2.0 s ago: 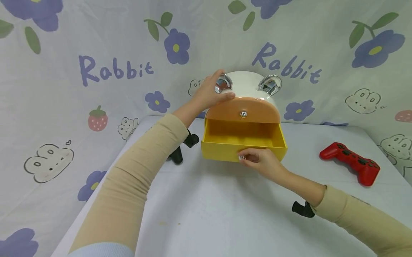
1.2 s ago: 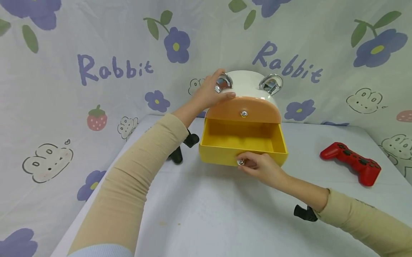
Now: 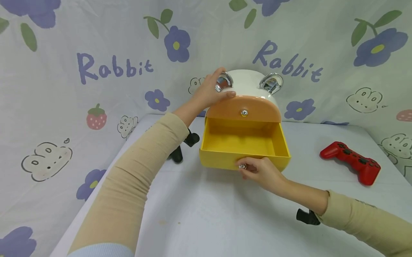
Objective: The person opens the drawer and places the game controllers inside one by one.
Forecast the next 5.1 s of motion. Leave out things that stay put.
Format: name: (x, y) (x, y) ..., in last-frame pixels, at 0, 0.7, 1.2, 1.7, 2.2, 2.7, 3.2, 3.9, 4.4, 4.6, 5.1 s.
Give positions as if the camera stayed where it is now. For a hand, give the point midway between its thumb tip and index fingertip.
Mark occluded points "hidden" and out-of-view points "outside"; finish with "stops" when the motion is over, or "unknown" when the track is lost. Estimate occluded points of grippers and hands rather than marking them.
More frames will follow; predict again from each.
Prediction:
right hand: (232, 172) (232, 175) (232, 178) (257, 162) (296, 135) (334, 121) (352, 119) (348, 140) (339, 150) (337, 152) (335, 152)

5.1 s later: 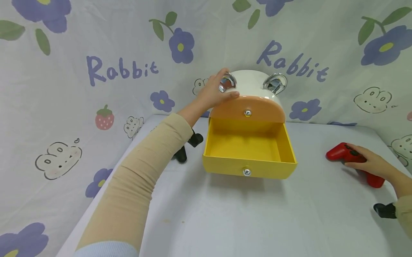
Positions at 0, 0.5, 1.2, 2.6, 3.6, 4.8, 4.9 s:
red game controller: (357, 161) (357, 160) (356, 160) (359, 143) (363, 119) (324, 111) (319, 112)
right hand: (342, 153) (344, 156) (346, 156) (347, 140) (347, 119) (307, 113) (303, 114)

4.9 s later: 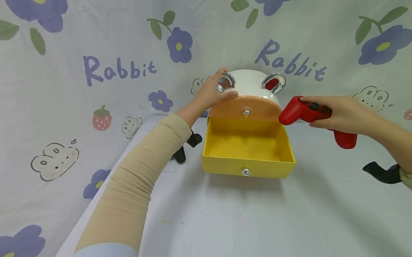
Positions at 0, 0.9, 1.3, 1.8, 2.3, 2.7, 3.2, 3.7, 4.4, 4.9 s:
red game controller: (320, 116) (281, 124) (270, 127) (259, 131) (254, 134) (252, 136) (251, 140) (248, 140) stops
right hand: (301, 113) (264, 122) (252, 127) (241, 131) (236, 136) (235, 138) (234, 141) (231, 141) (230, 140) (237, 137)

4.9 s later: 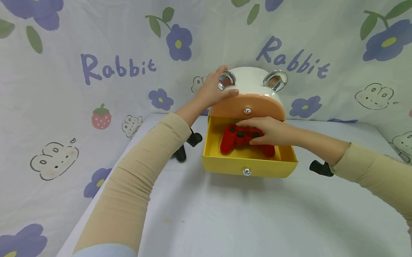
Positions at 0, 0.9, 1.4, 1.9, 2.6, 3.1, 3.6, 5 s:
yellow drawer: (248, 153) (248, 153) (248, 153) (248, 153) (248, 153) (250, 150) (247, 143) (246, 129)
right hand: (238, 136) (244, 165) (246, 177) (238, 182) (235, 177) (238, 173) (235, 162) (232, 137)

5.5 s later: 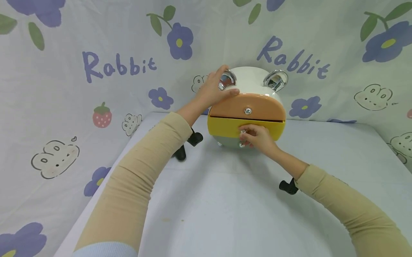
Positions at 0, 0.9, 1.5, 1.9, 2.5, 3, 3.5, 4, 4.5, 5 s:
right hand: (233, 133) (233, 132) (233, 132) (234, 131) (235, 131) (235, 131) (235, 131) (234, 135) (235, 145) (235, 145)

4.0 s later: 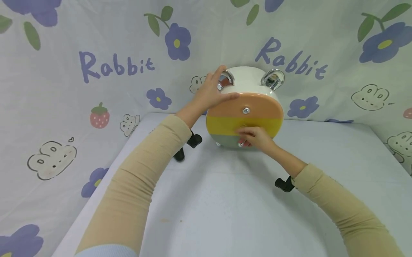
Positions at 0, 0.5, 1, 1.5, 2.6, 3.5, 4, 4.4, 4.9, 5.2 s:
left hand: (227, 81) (227, 80) (227, 80) (227, 80) (227, 80) (227, 80) (224, 81) (221, 100) (225, 131) (234, 146)
right hand: (232, 135) (233, 146) (233, 146) (233, 145) (257, 79) stops

